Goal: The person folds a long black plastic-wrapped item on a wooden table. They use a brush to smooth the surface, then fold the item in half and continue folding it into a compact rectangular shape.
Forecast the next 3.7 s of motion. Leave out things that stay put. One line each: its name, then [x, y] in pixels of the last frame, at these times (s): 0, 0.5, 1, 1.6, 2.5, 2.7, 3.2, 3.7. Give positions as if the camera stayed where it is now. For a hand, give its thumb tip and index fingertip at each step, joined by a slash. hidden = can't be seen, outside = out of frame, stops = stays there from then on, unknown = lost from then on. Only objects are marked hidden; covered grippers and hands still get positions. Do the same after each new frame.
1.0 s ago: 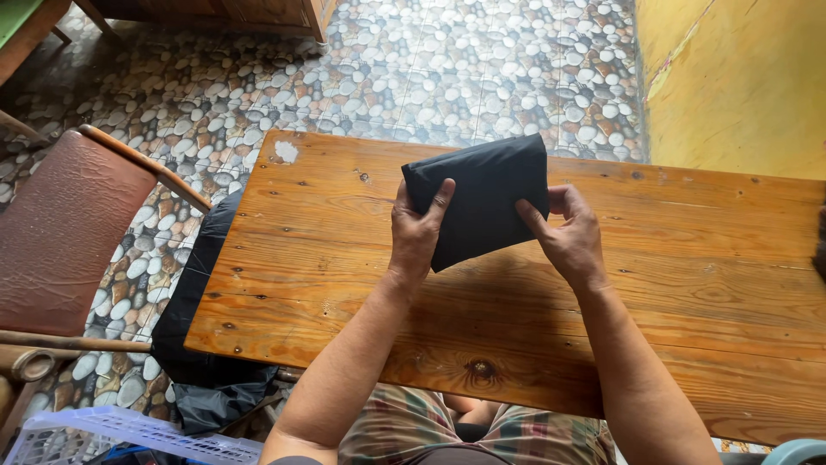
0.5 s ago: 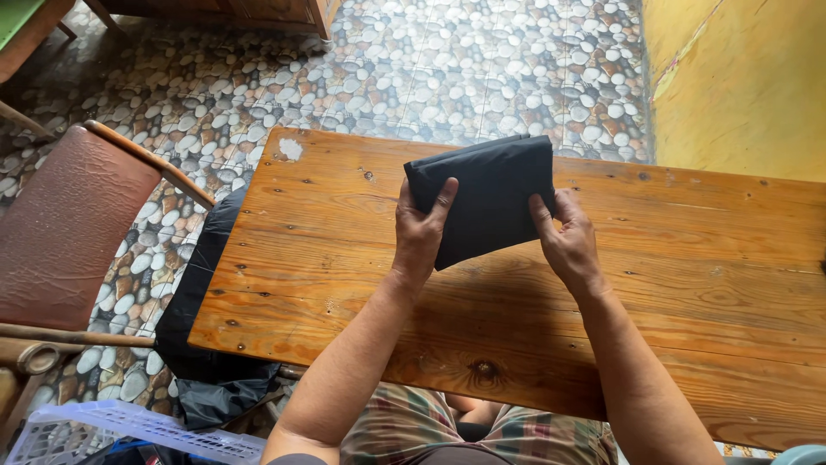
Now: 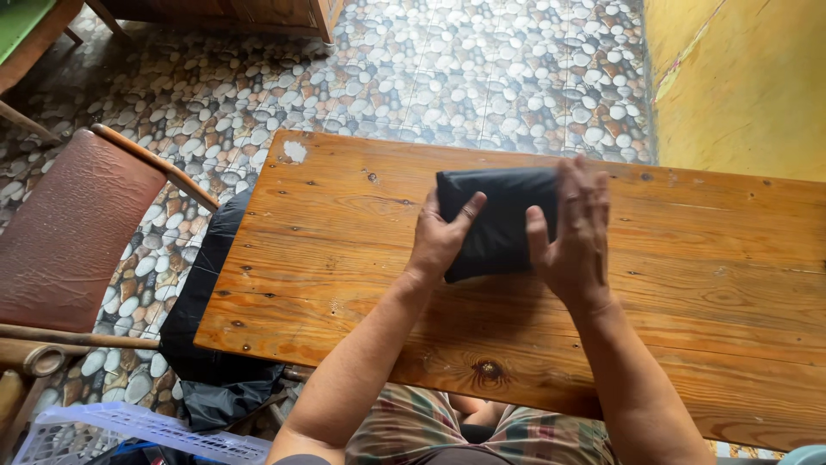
folded black plastic bundle: [501, 222] [536, 257] [538, 258] [539, 263] [537, 255] [537, 256] [527, 254] [548, 239]
left hand: [490, 192]/[472, 195] [525, 224]/[511, 213] [508, 213]/[508, 217] [541, 255]/[492, 199] [524, 222]/[512, 218] [521, 213]/[508, 219] [510, 210]/[503, 216] [537, 246]/[513, 220]
right hand: [530, 209]/[561, 160] [513, 194]/[518, 219] [507, 200]/[529, 218] [493, 190]/[513, 216] [519, 193]/[533, 218] [528, 190]/[520, 189] [507, 197]/[531, 216] [564, 167]/[570, 205]

